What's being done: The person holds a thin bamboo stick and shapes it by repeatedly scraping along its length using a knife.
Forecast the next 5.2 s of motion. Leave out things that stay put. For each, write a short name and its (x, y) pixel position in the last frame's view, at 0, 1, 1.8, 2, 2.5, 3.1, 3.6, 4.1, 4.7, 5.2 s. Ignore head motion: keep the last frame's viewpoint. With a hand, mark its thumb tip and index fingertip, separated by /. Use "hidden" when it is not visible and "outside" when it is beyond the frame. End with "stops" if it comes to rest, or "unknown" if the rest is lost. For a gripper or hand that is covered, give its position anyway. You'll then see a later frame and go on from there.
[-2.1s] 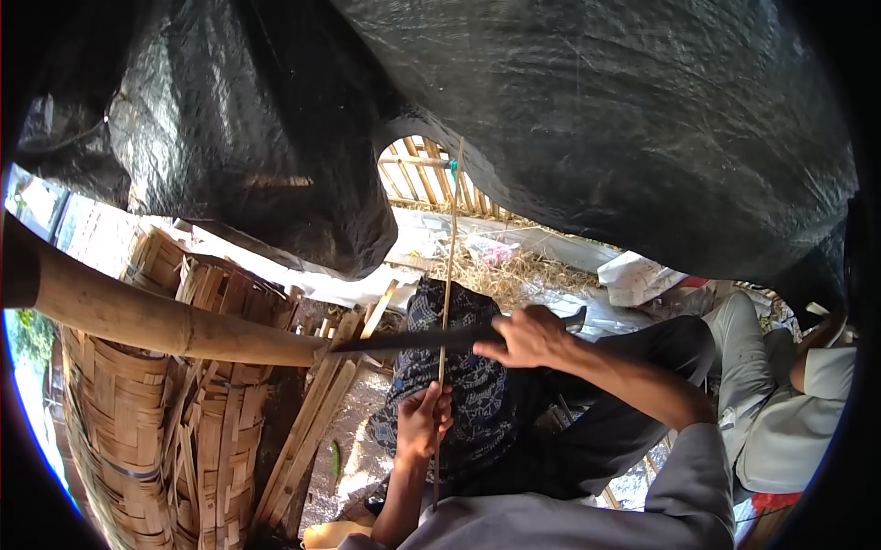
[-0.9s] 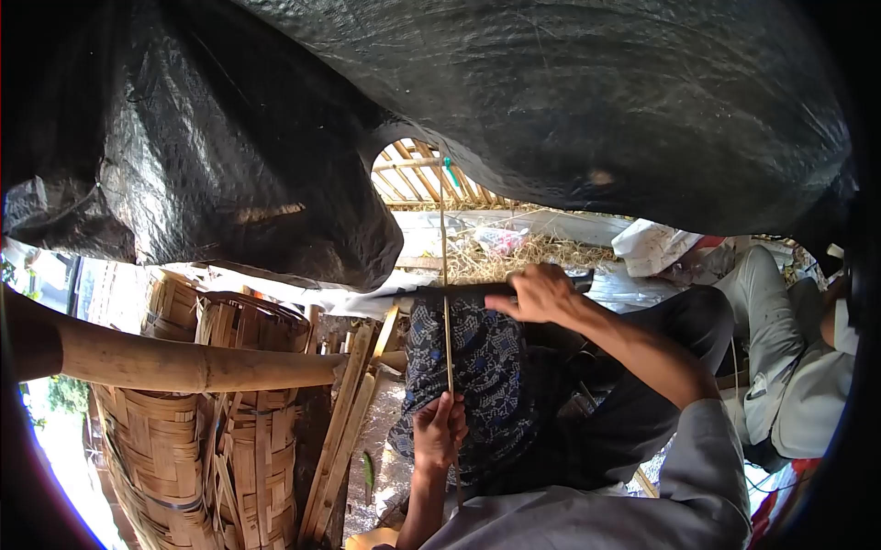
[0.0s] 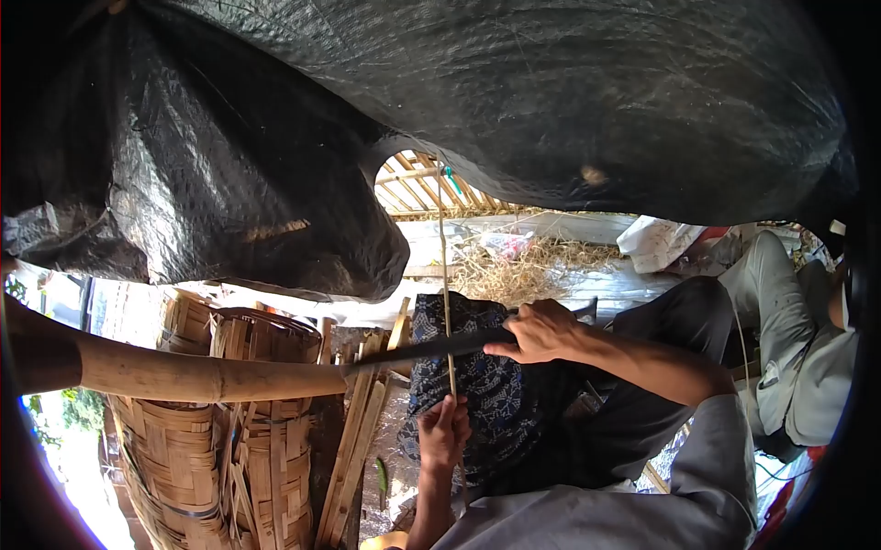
thin bamboo stick: (447, 323) (457, 329) (437, 330) (447, 328) (434, 328) (377, 337) (386, 376) (459, 368) (448, 367) (471, 360)
long dark-bladed knife: (465, 342) (490, 241) (559, 236) (573, 223) (570, 224) (550, 200) (543, 211) (494, 256) (447, 334) (469, 343)
left hand: (448, 395)/(463, 400) (457, 392)/(469, 397) (442, 390)/(454, 383) (438, 366)/(457, 359) (422, 244)/(431, 247) (380, 348)/(386, 341) (381, 284)/(387, 281) (454, 396)/(468, 400) (443, 351)/(455, 372) (465, 361)/(480, 384)
right hand: (490, 352)/(531, 332) (507, 254)/(542, 284) (546, 212)/(540, 246) (555, 204)/(553, 233) (558, 202)/(557, 229) (552, 208)/(537, 256) (547, 207)/(531, 259) (512, 302)/(530, 311) (462, 350)/(496, 299) (485, 357)/(502, 311)

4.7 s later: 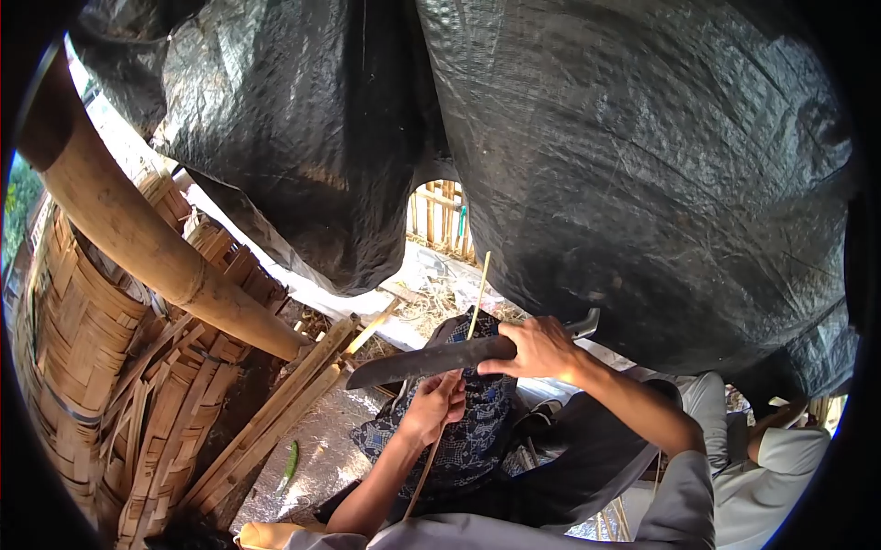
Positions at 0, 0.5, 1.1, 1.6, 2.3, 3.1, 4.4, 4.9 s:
thin bamboo stick: (454, 382) (471, 384) (477, 381) (474, 383) (468, 379) (469, 378) (468, 392) (464, 395)
long dark-bladed knife: (468, 353) (472, 369) (482, 363) (483, 369) (488, 361) (494, 340) (476, 372) (522, 297)
left hand: (455, 367)/(458, 389) (466, 383)/(470, 408) (469, 387)/(474, 411) (469, 385)/(473, 409) (462, 380)/(468, 402) (466, 380)/(469, 404) (463, 405)/(469, 408) (461, 408)/(463, 410)
right hand: (483, 371)/(519, 342) (485, 385)/(505, 354) (495, 379)/(515, 363) (496, 389)/(515, 372) (499, 368)/(523, 360) (504, 352)/(526, 350) (487, 391)/(507, 378) (532, 314)/(541, 345)

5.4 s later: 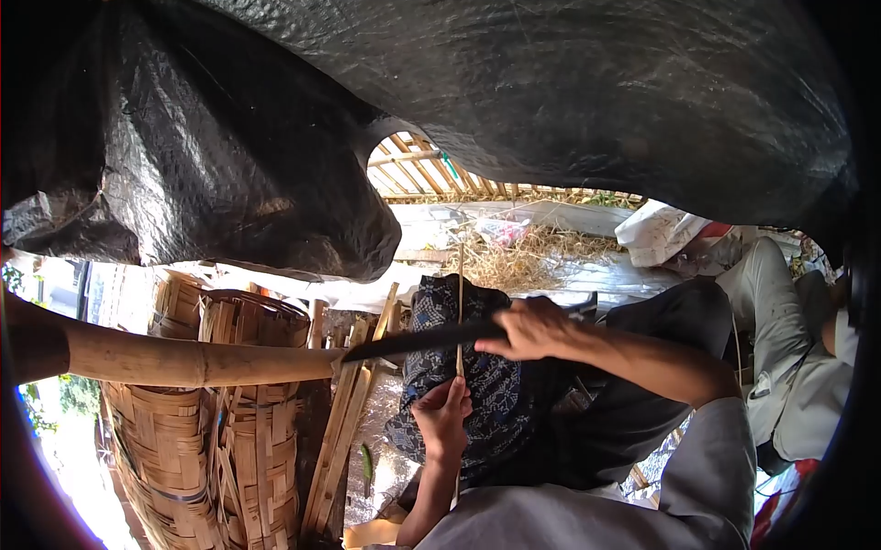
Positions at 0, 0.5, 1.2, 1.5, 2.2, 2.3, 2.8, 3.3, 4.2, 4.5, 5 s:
thin bamboo stick: (460, 364) (454, 363) (456, 373) (455, 366) (459, 368) (455, 369) (456, 364) (457, 365) (450, 362) (451, 361) (456, 345)
long dark-bladed knife: (465, 333) (468, 286) (493, 198) (492, 226) (460, 349) (475, 273) (453, 341) (503, 208) (486, 235) (458, 310) (452, 364)
right hand: (479, 350)/(515, 334) (485, 302)/(510, 313) (502, 211)/(532, 249) (505, 243)/(539, 275) (478, 360)/(505, 336) (490, 278)/(522, 303) (473, 355)/(501, 337) (513, 226)/(545, 246) (500, 251)/(537, 268) (476, 328)/(494, 323) (470, 379)/(505, 351)

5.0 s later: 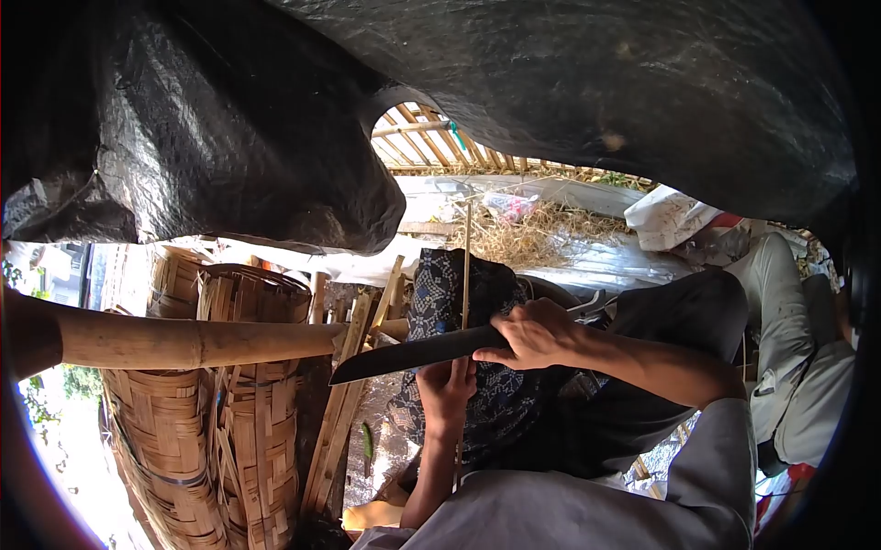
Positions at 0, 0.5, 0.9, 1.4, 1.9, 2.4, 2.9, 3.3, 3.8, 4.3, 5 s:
thin bamboo stick: (465, 324) (467, 325) (464, 323) (467, 328) (464, 329) (466, 346) (466, 324) (465, 334) (461, 323) stops
long dark-bladed knife: (461, 344) (461, 344) (465, 342) (469, 347) (469, 348) (469, 330) (471, 342) (481, 318) (462, 361) (466, 337) (474, 301)
left hand: (463, 348)/(473, 358) (468, 356)/(473, 355) (467, 351)/(471, 352) (469, 350)/(466, 351) (468, 351)/(465, 349) (464, 388)/(472, 387) (459, 377)/(465, 379) (461, 378)/(469, 383) (462, 372)/(470, 378) (459, 365)/(466, 365) (461, 360)/(467, 356)
right hand: (480, 361)/(516, 332) (478, 362)/(518, 338) (484, 356)/(521, 331) (483, 363)/(526, 342) (484, 362)/(525, 338) (485, 346)/(527, 326) (482, 353)/(521, 328) (488, 335)/(527, 314) (475, 378)/(511, 344) (482, 359)/(512, 322) (484, 321)/(520, 296)

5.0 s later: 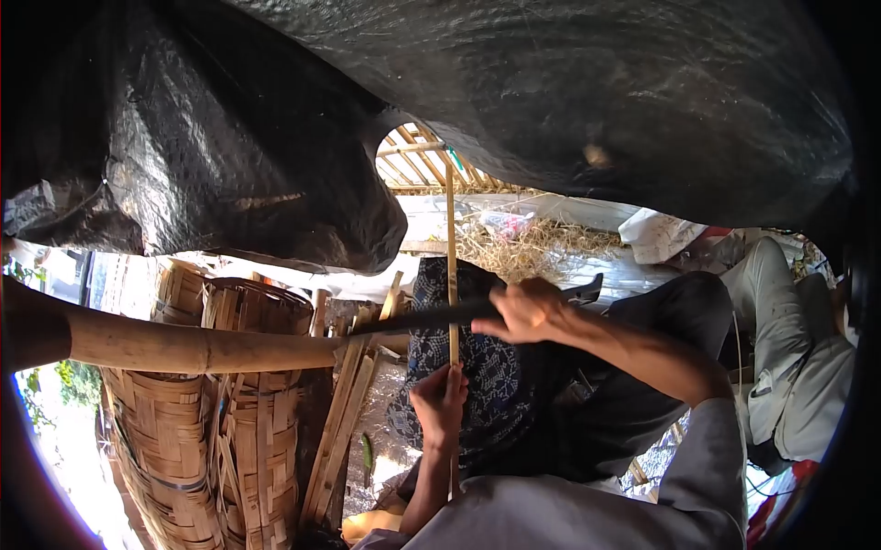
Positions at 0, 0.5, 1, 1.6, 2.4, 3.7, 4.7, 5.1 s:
thin bamboo stick: (454, 331) (457, 320) (442, 311) (426, 279) (430, 273) (457, 270) (454, 279) (456, 278)
long dark-bladed knife: (467, 312) (482, 251) (514, 294) (568, 261) (537, 167) (465, 229) (469, 231) (477, 217)
left hand: (456, 368)/(461, 365) (459, 368)/(467, 370) (440, 359)/(454, 372) (428, 350)/(457, 354) (443, 331)/(454, 329) (460, 323)/(468, 337) (459, 329)/(460, 339) (457, 328)/(458, 335)
right hand: (476, 331)/(511, 308) (494, 264)/(534, 281) (503, 301)/(529, 308) (561, 267)/(550, 288) (566, 223)/(537, 205) (471, 251)/(516, 235) (481, 243)/(519, 241) (492, 225)/(537, 238)

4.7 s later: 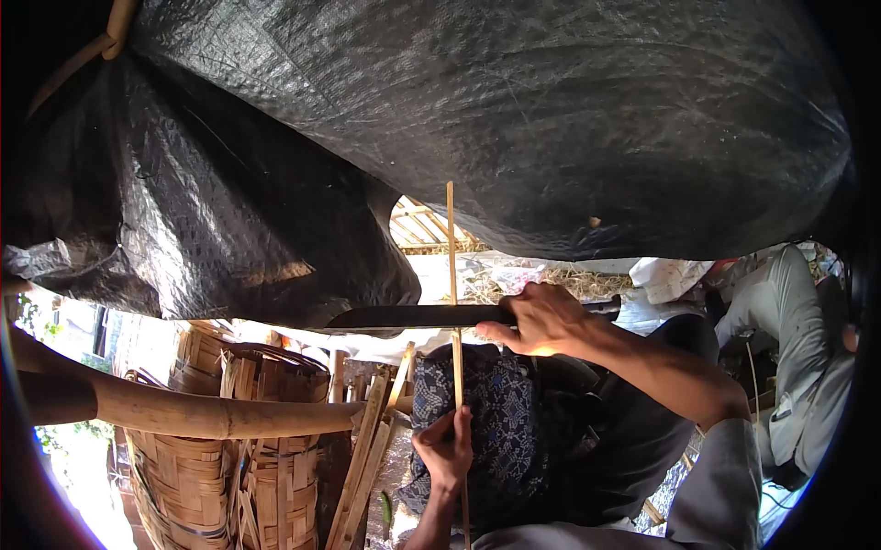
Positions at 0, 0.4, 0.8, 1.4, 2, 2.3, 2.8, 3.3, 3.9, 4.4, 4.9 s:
thin bamboo stick: (457, 360) (459, 359) (457, 357) (456, 354) (467, 358) (466, 362) (469, 358) (453, 362) (435, 350) (461, 343) (462, 353)
long dark-bladed knife: (468, 316) (475, 301) (476, 290) (478, 292) (503, 221) (530, 215) (536, 203) (466, 300) (468, 317) (474, 358) (468, 328)
left hand: (463, 408)/(466, 415) (461, 407)/(463, 411) (463, 408)/(466, 415) (457, 409)/(470, 421) (469, 403)/(474, 413) (476, 410)/(480, 416) (477, 406)/(485, 411) (453, 390)/(475, 394) (420, 330)/(431, 341) (460, 373)/(471, 371) (459, 360)/(476, 361)
right hand: (479, 331)/(519, 319) (490, 311)/(537, 314) (495, 305)/(534, 309) (495, 305)/(530, 309) (520, 224)/(546, 269) (536, 205)/(555, 263) (545, 205)/(558, 258) (495, 316)/(510, 301) (490, 333)/(518, 309) (493, 373)/(514, 326) (485, 345)/(528, 322)

